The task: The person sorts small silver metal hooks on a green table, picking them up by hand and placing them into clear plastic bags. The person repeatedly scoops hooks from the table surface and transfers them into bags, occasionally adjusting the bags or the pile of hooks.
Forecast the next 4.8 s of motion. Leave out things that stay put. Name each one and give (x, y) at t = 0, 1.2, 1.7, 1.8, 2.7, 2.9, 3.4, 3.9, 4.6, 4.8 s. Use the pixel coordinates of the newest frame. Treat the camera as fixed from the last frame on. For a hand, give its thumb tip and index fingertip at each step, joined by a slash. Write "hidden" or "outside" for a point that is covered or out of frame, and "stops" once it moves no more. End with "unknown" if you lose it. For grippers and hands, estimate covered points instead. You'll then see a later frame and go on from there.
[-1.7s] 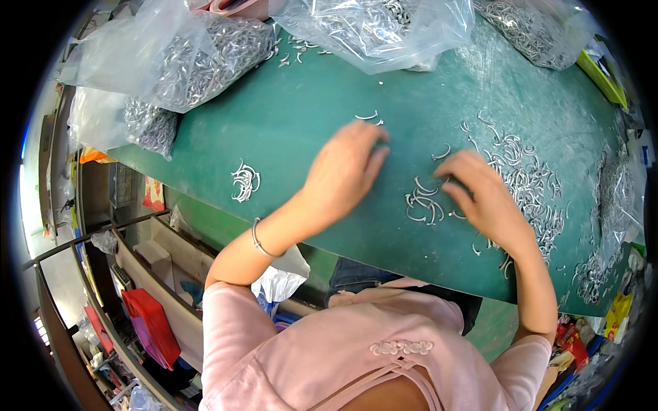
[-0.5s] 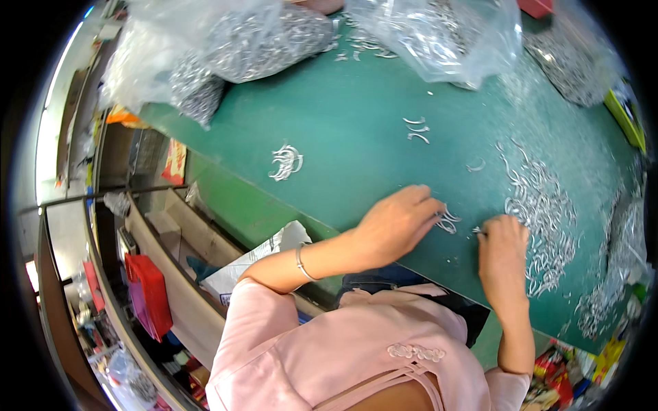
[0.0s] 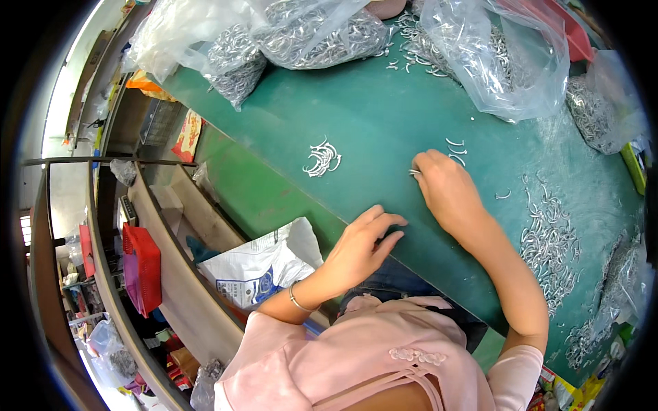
pile of silver metal hooks: (549, 247) (573, 250) (570, 258) stops
curved silver hook: (504, 196) (504, 196) (504, 196) (502, 194) (475, 213) (475, 223) hidden hidden hidden hidden
left hand: (398, 237)/(403, 224) (489, 203)/(496, 187) (476, 201)/(481, 188) (477, 200)/(482, 188) (455, 216)/(460, 209) (454, 225)/(460, 219) (450, 238)/(464, 230) (451, 247)/(458, 237) (458, 205)/(464, 206) (459, 203)/(470, 204)
right hand: (425, 178)/(423, 169) (548, 240)/(562, 220) (529, 242)/(539, 222) (511, 241)/(518, 224) (497, 218)/(498, 210) (487, 233)/(486, 224) (482, 256)/(484, 237) (505, 272)/(512, 245) (539, 235)/(557, 213) (507, 270)/(516, 242)

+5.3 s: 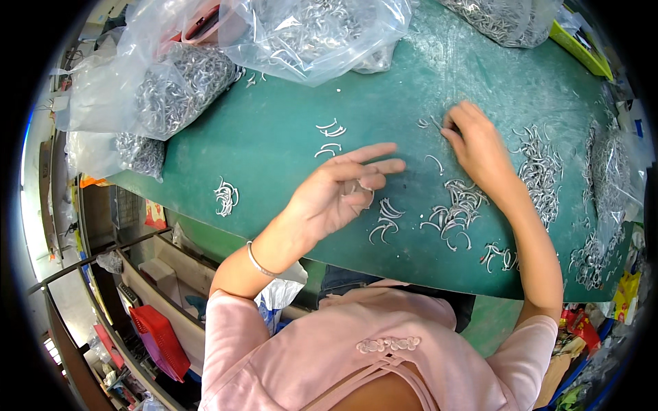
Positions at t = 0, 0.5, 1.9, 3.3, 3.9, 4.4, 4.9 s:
small bunch of silver hooks: (352, 190) (379, 192) hidden (252, 165) (306, 151) (304, 139) (302, 125)
left hand: (371, 165)/(393, 147) (363, 153)/(416, 174) (109, 80)/(106, 84) (201, 122)/(278, 85) (288, 138)/(317, 124) (81, 137)/(93, 135) (307, 82)/(335, 90)
right hand: (445, 133)/(450, 123) (416, 194)/(417, 185) (410, 215)/(406, 203) (416, 232)/(411, 222) (436, 225)/(434, 214) (446, 219)/(443, 210) (445, 231)/(442, 218)

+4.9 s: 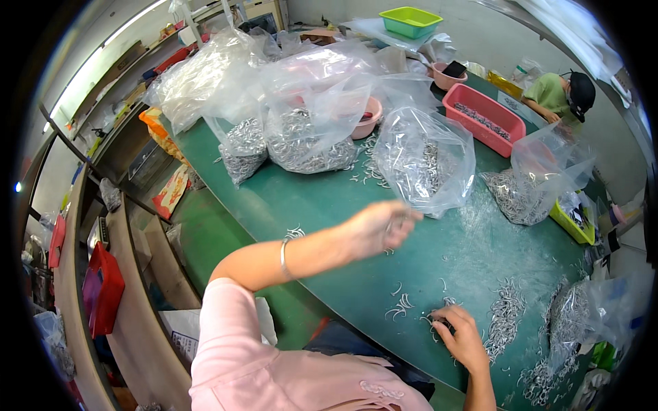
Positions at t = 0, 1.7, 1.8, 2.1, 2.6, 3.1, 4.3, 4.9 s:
small bunch of silver hooks: (391, 226) (432, 268) (431, 268) (428, 271) hidden hidden hidden hidden
left hand: (408, 205)/(418, 218) (430, 264)/(435, 266) (429, 265)/(435, 266) (428, 270)/(435, 269) (493, 111)/(493, 107) (437, 291)/(454, 275) (464, 318)/(477, 311) (486, 332)/(486, 334)
right hand: (435, 326)/(436, 317) (482, 316)/(495, 298) (485, 316)/(500, 297) (482, 328)/(499, 305) (474, 328)/(492, 306) (494, 335)/(498, 325) (497, 340)/(502, 339) (485, 343)/(491, 339)

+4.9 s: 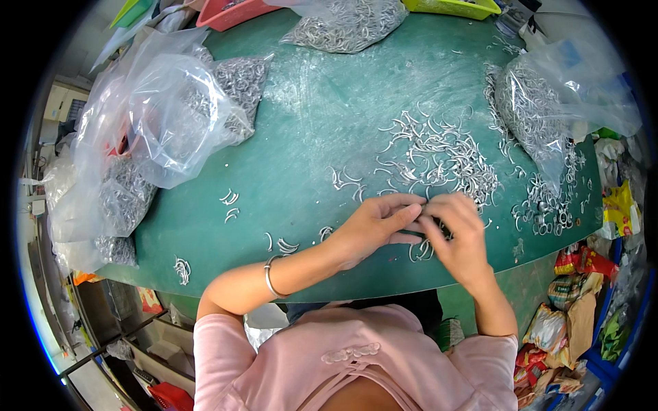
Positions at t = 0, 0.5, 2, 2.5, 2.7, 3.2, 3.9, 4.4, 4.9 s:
clear plastic bag of silver hooks: (541, 105) (541, 105) (589, 116) (617, 169) (606, 180) (594, 189) (600, 184) stops
pile of silver metal hooks: (440, 154) (436, 153) (404, 181) stops
left hand: (414, 209)/(422, 203) (396, 202)/(407, 199) (459, 148)/(456, 131) (477, 111)/(474, 97) (480, 86)/(476, 73) (487, 93)/(484, 82) (477, 131)/(484, 125) (472, 54)/(470, 41) (516, 72)/(514, 65)
right hand: (424, 220)/(429, 212) (453, 190)/(478, 158) unknown

